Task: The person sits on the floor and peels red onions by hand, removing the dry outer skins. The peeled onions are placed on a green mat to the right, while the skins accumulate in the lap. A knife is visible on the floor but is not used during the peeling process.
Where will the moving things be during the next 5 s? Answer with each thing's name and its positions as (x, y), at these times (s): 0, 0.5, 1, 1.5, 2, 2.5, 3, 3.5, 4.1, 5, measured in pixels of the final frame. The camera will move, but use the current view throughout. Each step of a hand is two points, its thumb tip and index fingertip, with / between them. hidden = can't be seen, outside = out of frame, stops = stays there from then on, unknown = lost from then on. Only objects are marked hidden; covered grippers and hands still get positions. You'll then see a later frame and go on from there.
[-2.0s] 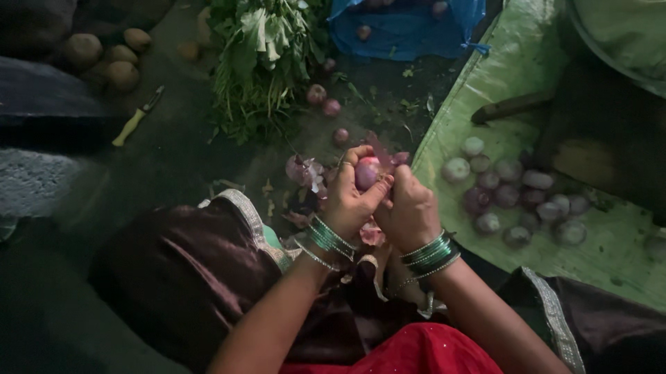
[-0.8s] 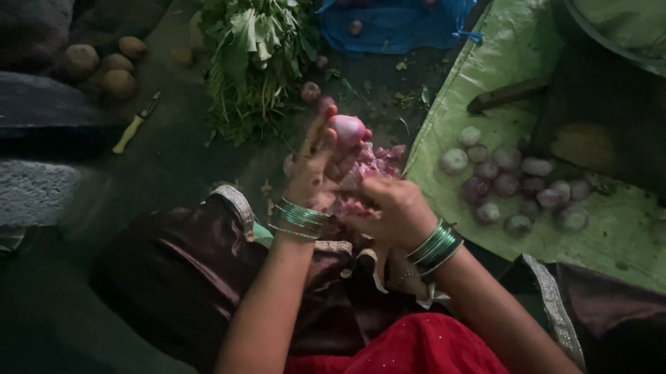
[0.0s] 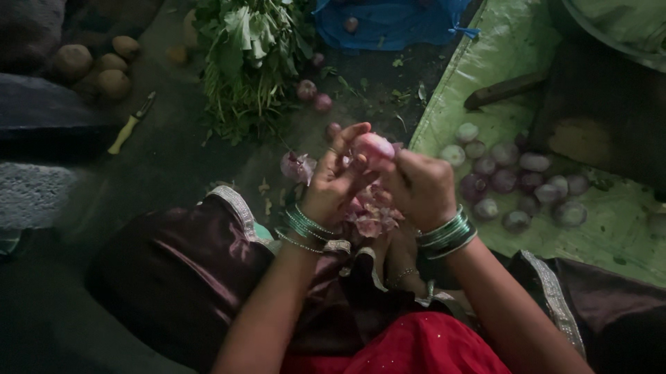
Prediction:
orange-handled knife: hidden (392, 164) (403, 160) (367, 193) (407, 153) (363, 195) (402, 153) (368, 185) stops
left hand: (367, 161)/(366, 126) (350, 151)/(359, 121) (360, 153)/(371, 130) (352, 141)/(362, 121) (368, 153)/(371, 118) (356, 148)/(367, 124) (376, 167)/(370, 118) (358, 151)/(368, 126) (367, 158)/(366, 122) (360, 159)/(358, 123)
right hand: (375, 166)/(393, 176) (369, 178)/(395, 177) (380, 162)/(406, 161) (353, 201)/(376, 195) (388, 159)/(405, 170) (352, 204)/(385, 201) (390, 162)/(397, 169) (353, 195)/(382, 195) (366, 169)/(392, 180) (350, 193)/(380, 192)

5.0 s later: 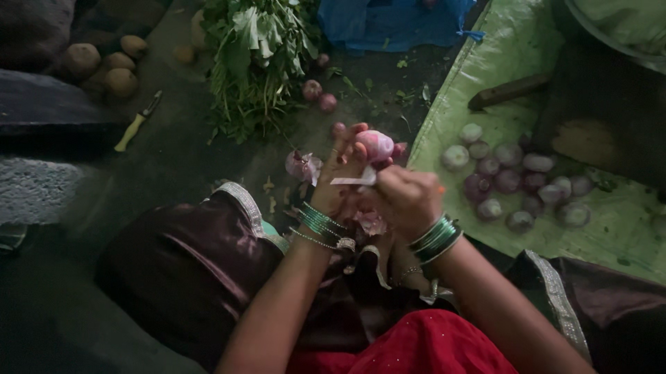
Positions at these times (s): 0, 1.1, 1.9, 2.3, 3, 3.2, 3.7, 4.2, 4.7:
large red onion: (375, 145) (379, 149) (370, 151) (371, 142) (378, 148) (384, 159) (360, 142) (373, 163) (370, 159)
orange-handled knife: (370, 182) (391, 163) (402, 158) (401, 156) (401, 152) (414, 146) (383, 168) (395, 158) (390, 155)
left hand: (365, 159)/(363, 123) (367, 154)/(374, 127) (380, 169)/(373, 131) (358, 148)/(364, 121) (375, 160)/(375, 131) (380, 162)/(384, 147) (346, 141)/(356, 127) (391, 174)/(380, 138) (392, 164)/(380, 140)
right hand: (355, 193)/(385, 192) (379, 172)/(400, 178) (388, 157)/(394, 166) (364, 187)/(380, 194) (388, 160)/(394, 164) (399, 148)/(413, 160) (365, 207)/(380, 188) (378, 184)/(398, 171) (377, 176)/(392, 172)

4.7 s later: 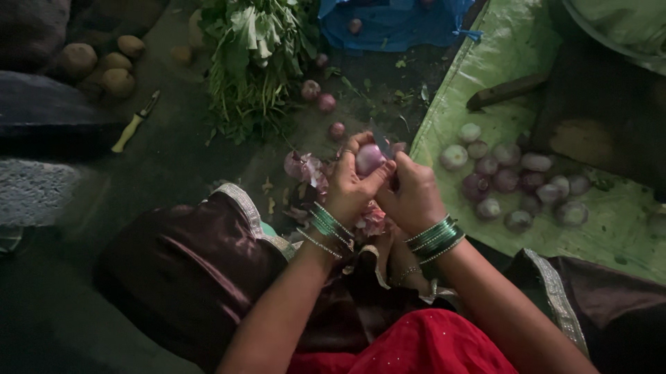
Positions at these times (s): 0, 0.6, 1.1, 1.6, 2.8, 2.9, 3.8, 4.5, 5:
large red onion: (369, 160) (384, 151) (333, 86) hidden (499, 130) stops
medium red onion: (310, 90) (310, 90) (310, 90) (310, 90) (373, 98) (393, 125) (374, 156) (352, 147) (375, 146)
orange-handled knife: (389, 155) (375, 166) (365, 174) hidden (413, 170) (425, 158) (382, 149) (351, 200) (408, 152)
left hand: (391, 165)/(379, 139) (388, 155)/(388, 135) (311, 84)/(298, 80) (512, 144)/(512, 126) (371, 103)/(371, 81) (395, 130)/(391, 102) (394, 160)/(380, 132) (356, 144)/(356, 122) (368, 158)/(371, 117)
right hand: (376, 176)/(391, 172) (402, 154)/(392, 172) (376, 167)/(369, 198) (365, 223)/(369, 220) (385, 185)/(396, 183) (387, 179)/(412, 175) (376, 169)/(377, 161) (354, 202)/(362, 203) (390, 159)/(395, 166)

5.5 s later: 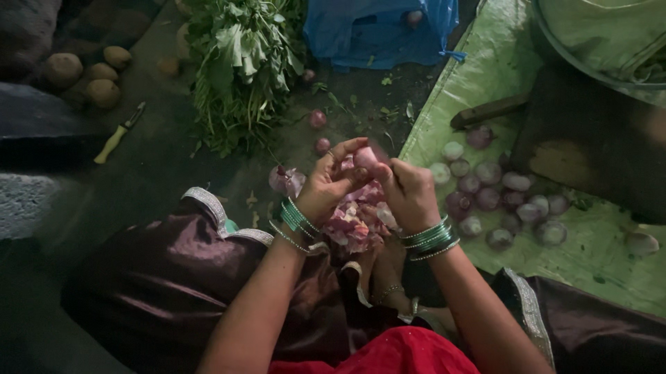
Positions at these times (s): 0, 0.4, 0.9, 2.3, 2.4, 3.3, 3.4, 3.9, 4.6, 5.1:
medium red onion: (367, 159) (360, 146) (367, 156) (368, 158) (366, 160) (361, 154) (360, 149) (368, 157) (366, 149) (364, 154)
orange-handled knife: (385, 159) (336, 215) (393, 158) (382, 165) (357, 182) (339, 206) (346, 196) (390, 162) (389, 151) (397, 147)
left hand: (364, 170)/(366, 141) (342, 146)/(353, 135) (366, 173)/(370, 131) (360, 170)/(367, 140) (352, 162)/(360, 137) (349, 157)/(356, 129) (343, 153)/(351, 126) (361, 165)/(368, 140) (362, 162)/(365, 125) (354, 157)/(362, 139)
right hand: (377, 165)/(385, 177) (331, 218)/(351, 221) (381, 165)/(385, 170) (372, 170)/(388, 184) (354, 190)/(374, 200) (328, 217)/(358, 218) (333, 212)/(356, 211) (375, 165)/(382, 175) (377, 157)/(379, 166) (385, 150)/(393, 167)

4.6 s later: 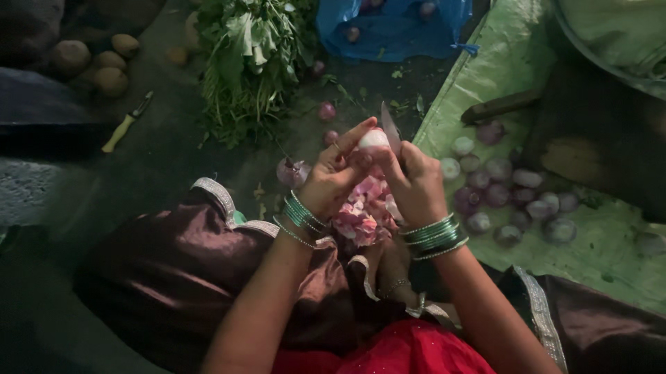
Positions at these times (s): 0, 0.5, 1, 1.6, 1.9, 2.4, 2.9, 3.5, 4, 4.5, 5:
medium red onion: (375, 143) (372, 149) (355, 134) (374, 161) (376, 155) (377, 154) (428, 163) (474, 172) stops
small red onion: (332, 137) (332, 137) (332, 137) (332, 137) (332, 137) (332, 137) (332, 137) (350, 139) (400, 156) (394, 186) (402, 179)
orange-handled knife: (396, 145) (405, 141) (384, 171) (386, 155) (381, 152) hidden hidden hidden (406, 169) (382, 170) (394, 156)
left hand: (369, 157)/(372, 119) (361, 152)/(370, 133) (337, 135)/(350, 113) (387, 166)/(378, 141) (391, 158)/(377, 135) (364, 148)/(365, 135) (451, 138)/(449, 137) (340, 136)/(334, 123) (379, 156)/(381, 141) (382, 178)/(376, 159) (379, 172)/(384, 150)
right hand: (385, 152)/(387, 161) (393, 145)/(401, 162) (357, 195)/(377, 192) (373, 179)/(388, 184) (372, 173)/(373, 174) (398, 158)/(393, 166) (330, 230)/(345, 233) (353, 219)/(372, 229) (379, 181)/(403, 182) (372, 189)/(379, 184) (405, 168)/(396, 177)

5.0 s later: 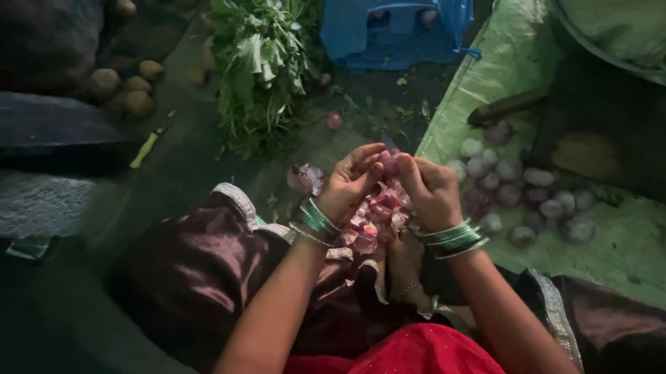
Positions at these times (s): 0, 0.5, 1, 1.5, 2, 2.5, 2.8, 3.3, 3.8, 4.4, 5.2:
small red onion: (388, 163) (387, 167) (357, 138) (378, 160) (380, 156) (369, 154) (381, 155) stops
orange-handled knife: (393, 150) (407, 151) (365, 197) (399, 157) (402, 154) (375, 188) (405, 149) (407, 152) (407, 151) (390, 157) (407, 153)
left hand: (380, 166)/(386, 145) (388, 171)/(389, 149) (347, 145)/(352, 120) (375, 169)/(384, 141) (378, 160)/(387, 137) (365, 156)/(374, 137) (377, 165)/(385, 133) (376, 169)/(385, 136) (381, 166)/(384, 133) (367, 156)/(377, 140) (377, 171)/(385, 132)
right hand: (404, 160)/(397, 170) (404, 154)/(419, 170) (357, 210)/(379, 207) (387, 167)/(400, 176) (390, 163)/(396, 164) (363, 196)/(387, 199) (392, 159)/(397, 166) (388, 162)/(395, 165) (389, 156)/(392, 158) (385, 163)/(386, 181) (389, 164)/(397, 165)

